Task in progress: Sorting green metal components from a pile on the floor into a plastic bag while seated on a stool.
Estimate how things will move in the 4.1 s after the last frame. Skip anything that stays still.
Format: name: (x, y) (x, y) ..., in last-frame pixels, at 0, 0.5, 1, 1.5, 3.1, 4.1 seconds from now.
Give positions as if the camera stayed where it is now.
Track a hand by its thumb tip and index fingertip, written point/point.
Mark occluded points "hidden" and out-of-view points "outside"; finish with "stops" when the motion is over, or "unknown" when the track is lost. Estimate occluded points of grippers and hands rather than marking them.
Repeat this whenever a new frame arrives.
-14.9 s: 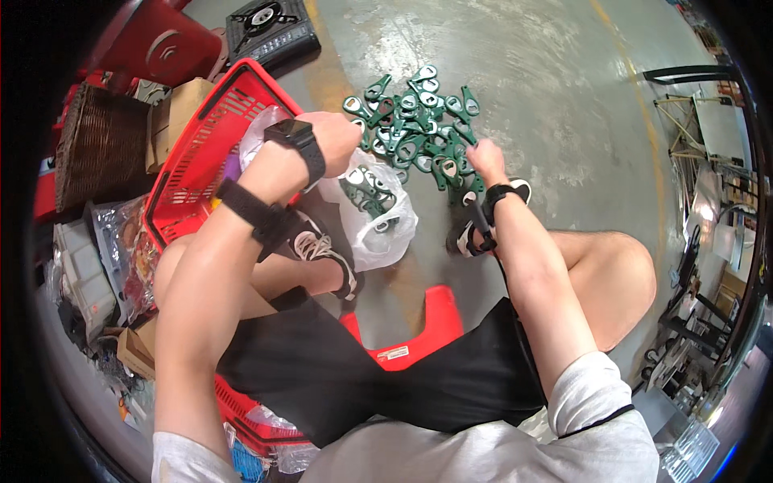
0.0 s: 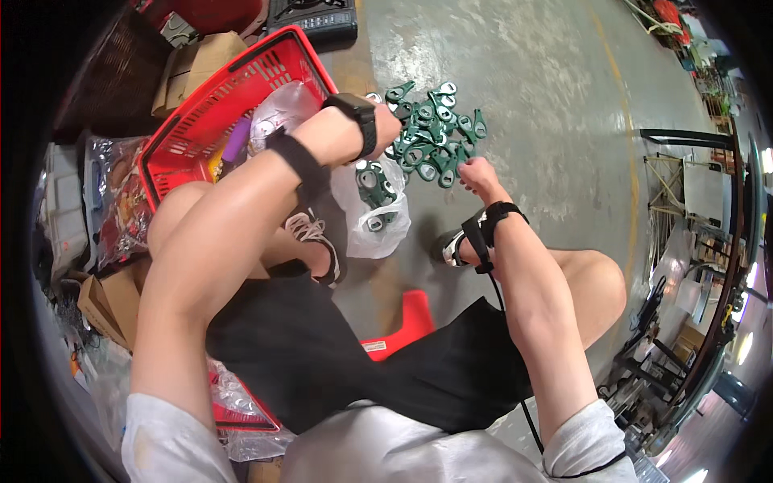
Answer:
white translucent plastic bag: (373, 209) (410, 184) (423, 176) (419, 186) hidden (415, 187)
green metal bottle opener: (449, 171) (462, 167) (470, 154) (477, 136) (454, 145) hidden
left hand: (357, 140)/(358, 138) (364, 128)/(362, 128) (364, 118)/(363, 119) (378, 119)/(377, 119) unknown
right hand: (451, 167)/(455, 174) (452, 158)/(466, 163) (460, 152)/(475, 154) (461, 140)/(469, 144) (444, 154)/(450, 151) (491, 152)/(496, 155)

